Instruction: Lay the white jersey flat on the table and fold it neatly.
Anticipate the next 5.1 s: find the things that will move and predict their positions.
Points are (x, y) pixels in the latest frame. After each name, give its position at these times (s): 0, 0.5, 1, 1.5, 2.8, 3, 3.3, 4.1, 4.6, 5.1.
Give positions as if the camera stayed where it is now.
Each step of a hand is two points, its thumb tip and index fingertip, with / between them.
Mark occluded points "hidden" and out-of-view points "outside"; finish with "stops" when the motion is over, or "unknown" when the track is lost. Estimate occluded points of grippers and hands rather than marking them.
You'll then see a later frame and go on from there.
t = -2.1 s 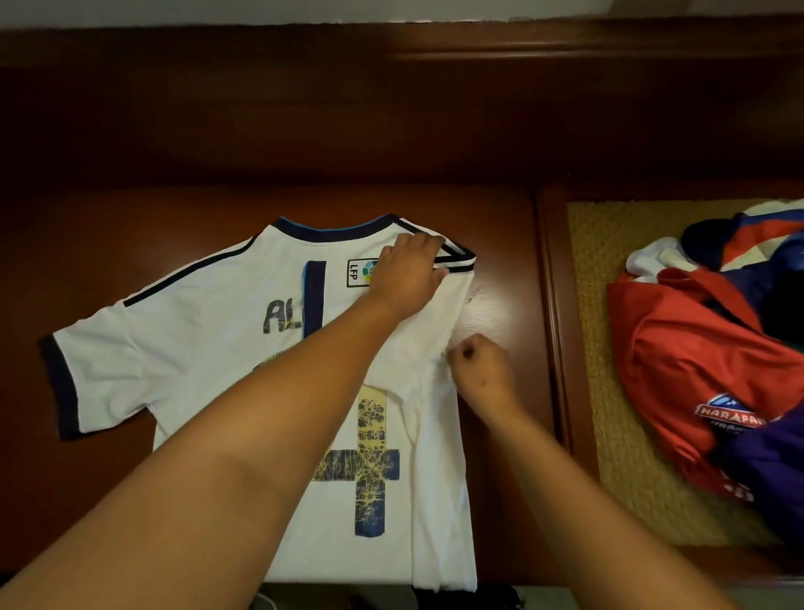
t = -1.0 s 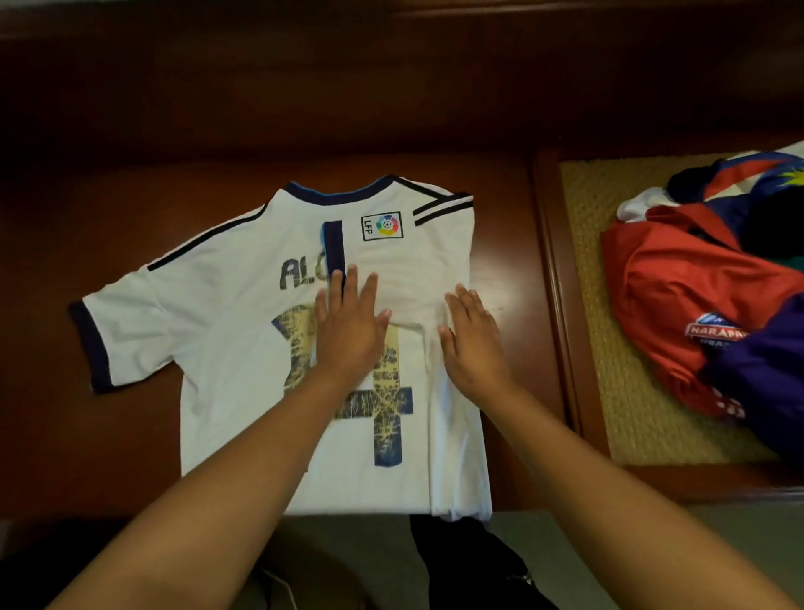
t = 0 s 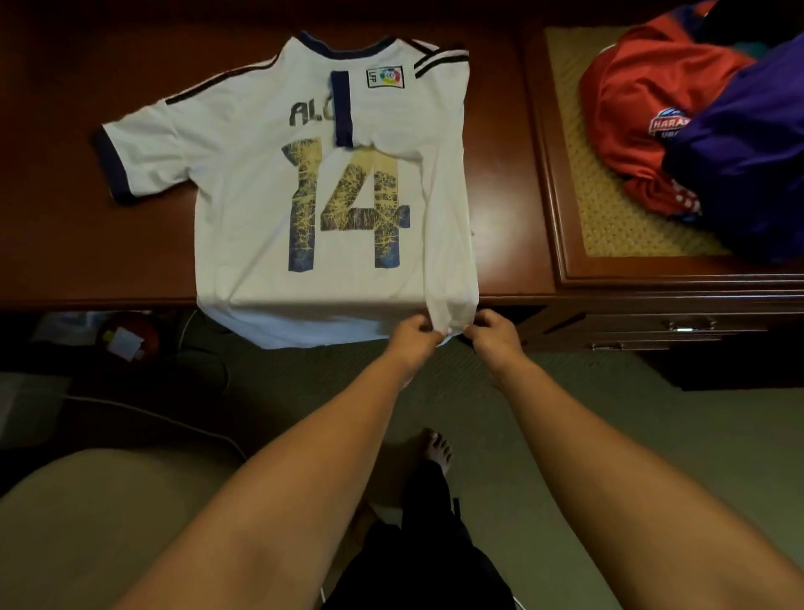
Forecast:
white number 14 jersey: (333, 204) (334, 206) (342, 205) (342, 205) (349, 213) (360, 226) (361, 237) (359, 244) (367, 241) (367, 227)
left hand: (446, 331)/(442, 324) (356, 354)/(356, 343) (185, 290)/(190, 284) (126, 181)/(129, 187) (208, 96)/(201, 81) (291, 87)/(294, 79) (239, 106)/(251, 100) (213, 81)/(232, 79) (234, 54)/(240, 64) (232, 153)/(231, 135)
right hand: (463, 329)/(460, 324) (451, 348)/(456, 334) (317, 263)/(326, 252) (242, 144)/(248, 142) (214, 39)/(200, 49) (299, 21)/(287, 13) (336, 114)/(344, 112) (316, 103)/(338, 102) (349, 64)/(358, 70) (313, 126)/(317, 115)

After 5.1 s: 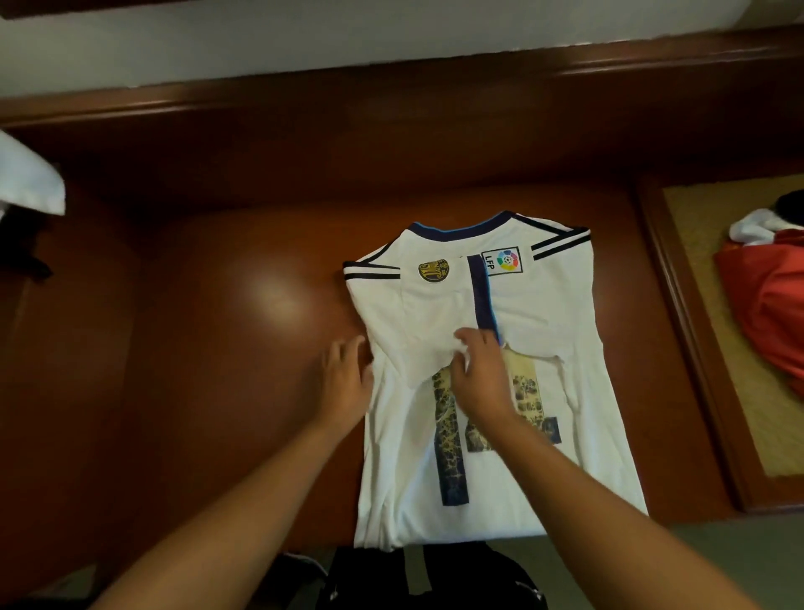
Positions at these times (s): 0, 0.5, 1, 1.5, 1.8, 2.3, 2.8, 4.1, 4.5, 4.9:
white number 14 jersey: (487, 402) (492, 409) (491, 444) (487, 443) (487, 429) (492, 451) (497, 453) (495, 458) (493, 447) (490, 441)
left hand: (367, 369)/(359, 344) (389, 533)/(366, 518) (408, 571)/(405, 568) (357, 584)/(357, 571) (401, 555)/(389, 551) (386, 572)/(389, 594) (378, 519)/(388, 499) (422, 439)/(422, 424) (377, 455)/(385, 430) (382, 570)/(379, 556)
right hand: (459, 351)/(457, 333) (393, 411)/(402, 420) (411, 435)/(409, 416) (440, 523)/(429, 522) (398, 484)/(404, 479) (410, 487)/(407, 495) (459, 528)/(453, 498) (427, 589)/(432, 585) (465, 589)/(473, 555) (447, 551)/(456, 536)

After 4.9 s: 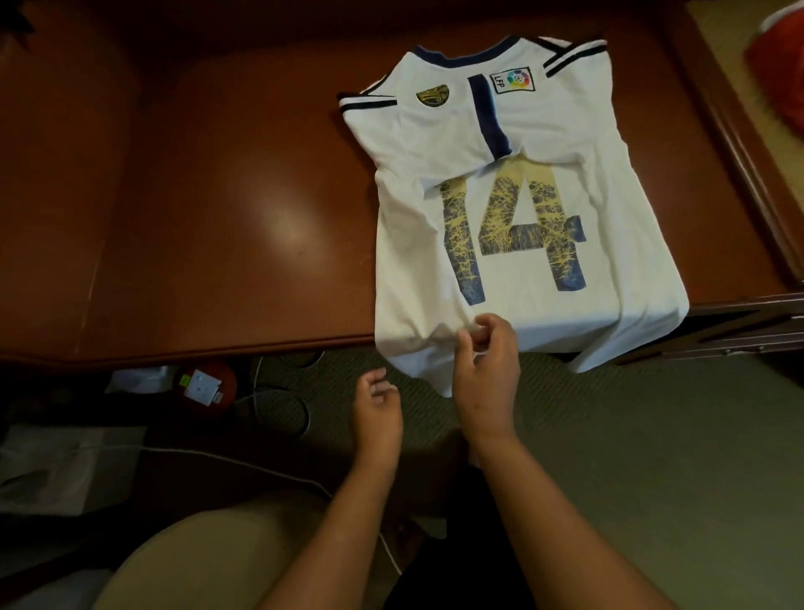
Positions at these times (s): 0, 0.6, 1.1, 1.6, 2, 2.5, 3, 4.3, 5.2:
white number 14 jersey: (507, 229) (508, 236) (515, 226) (502, 230) (502, 225) (500, 207) (496, 189) (505, 185) (520, 178)
left hand: (390, 386)/(387, 370) (405, 385)/(415, 379) (378, 330)/(389, 328) (401, 171)/(388, 150) (407, 131)/(388, 110) (444, 140)/(425, 119) (430, 117)/(413, 94) (402, 368)/(401, 359) (457, 374)/(459, 380)
right hand: (462, 331)/(472, 319) (479, 342)/(477, 324) (540, 322)/(527, 310) (548, 128)/(533, 128) (481, 93)/(485, 98) (560, 110)/(572, 93) (536, 90)/(546, 66) (465, 362)/(466, 372) (474, 349)/(485, 381)

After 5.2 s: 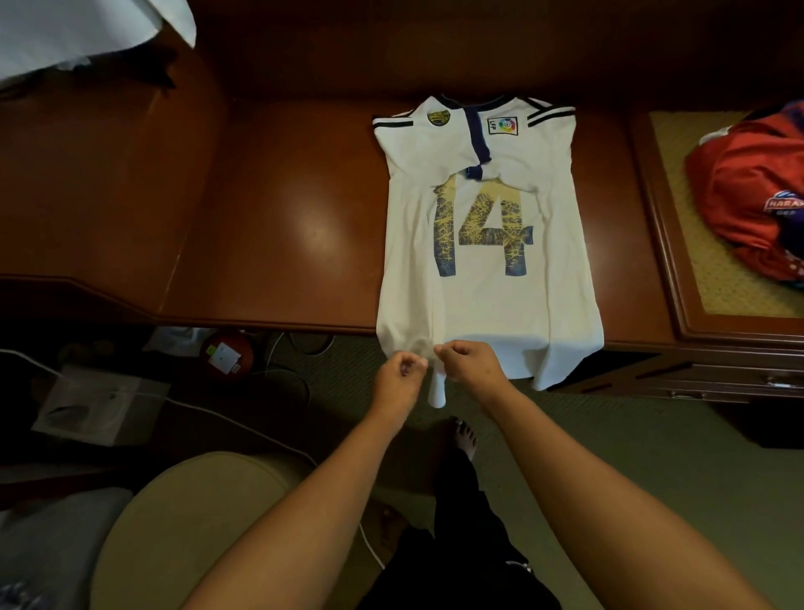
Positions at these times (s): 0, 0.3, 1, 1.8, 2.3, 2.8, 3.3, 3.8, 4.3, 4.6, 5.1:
left hand: (424, 361)/(425, 366) (412, 345)/(415, 354) (395, 334)/(387, 314) (374, 318)/(374, 305) (475, 387)/(470, 371) (411, 351)/(385, 340) (373, 361)/(373, 365) (400, 349)/(396, 342) (430, 313)/(419, 283) (438, 226)/(427, 206) (445, 175)/(440, 153)
right hand: (437, 345)/(439, 367) (459, 324)/(442, 347) (506, 319)/(516, 290) (505, 318)/(515, 290) (506, 322)/(517, 289) (595, 363)/(588, 353) (559, 375)/(562, 369) (573, 352)/(570, 342) (528, 301)/(538, 273) (540, 215)/(543, 204) (520, 164)/(527, 141)

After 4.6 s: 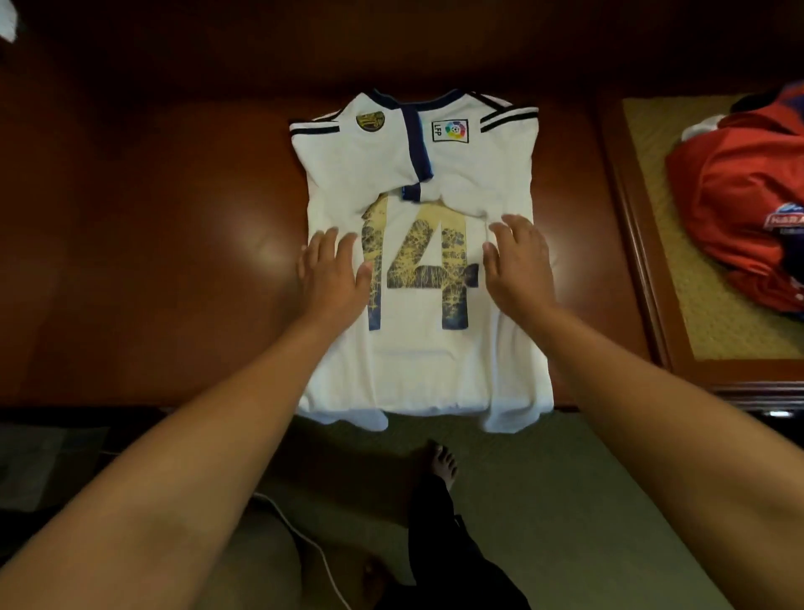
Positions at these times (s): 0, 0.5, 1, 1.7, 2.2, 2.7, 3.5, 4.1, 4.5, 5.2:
white number 14 jersey: (422, 274) (425, 256) (425, 248) (438, 300) (436, 310) (443, 321) (426, 291) (426, 299) (425, 310) (426, 328)
left hand: (364, 264)/(350, 236) (378, 190)/(371, 162) (427, 286)/(421, 273) (512, 429)/(515, 434) (489, 423)/(494, 407) (525, 413)/(553, 416) (423, 461)/(431, 436) (345, 424)/(338, 417) (345, 438)/(340, 427) (369, 472)/(365, 454)
right hand: (489, 244)/(495, 228) (469, 172)/(476, 142) (529, 268)/(526, 254) (552, 425)/(549, 431) (535, 434)/(524, 416) (492, 443)/(552, 417) (508, 465)/(521, 442) (509, 423)/(509, 413) (504, 440)/(507, 426) (522, 462)/(523, 440)

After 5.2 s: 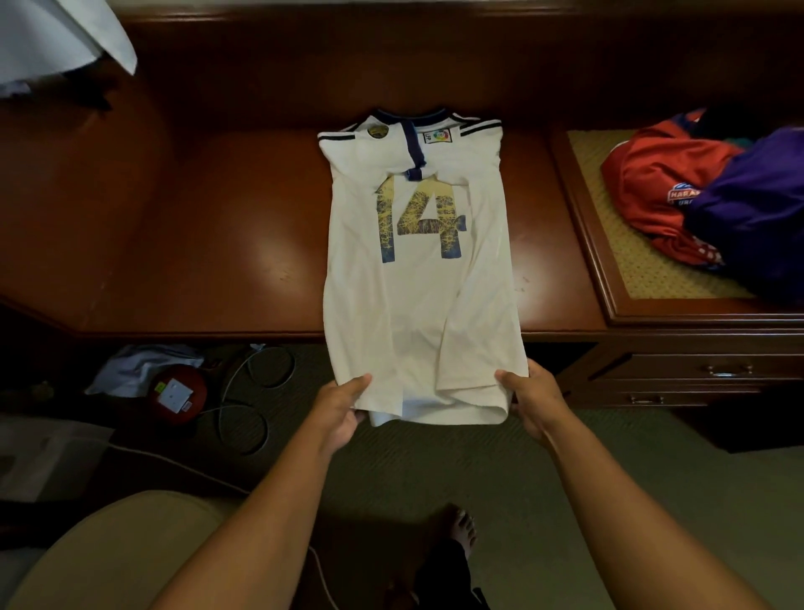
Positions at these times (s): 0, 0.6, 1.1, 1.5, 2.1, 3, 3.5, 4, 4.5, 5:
white number 14 jersey: (420, 264) (416, 258) (417, 244) (419, 206) (420, 195) (416, 201) stops
left hand: (374, 378)/(370, 370) (350, 369)/(346, 357) (344, 335)/(329, 322) (348, 250)/(345, 241) (355, 211)/(360, 199) (345, 200)/(341, 197) (379, 178)/(368, 184) (373, 205)/(372, 190) (347, 245)/(316, 234) (337, 262)/(334, 275)
right hand: (498, 372)/(498, 359) (506, 367)/(504, 355) (510, 322)/(511, 310) (496, 245)/(497, 243) (486, 198)/(484, 195) (491, 196)/(494, 192) (455, 174)/(459, 176) (451, 197)/(452, 185) (491, 242)/(509, 231) (501, 254)/(502, 259)

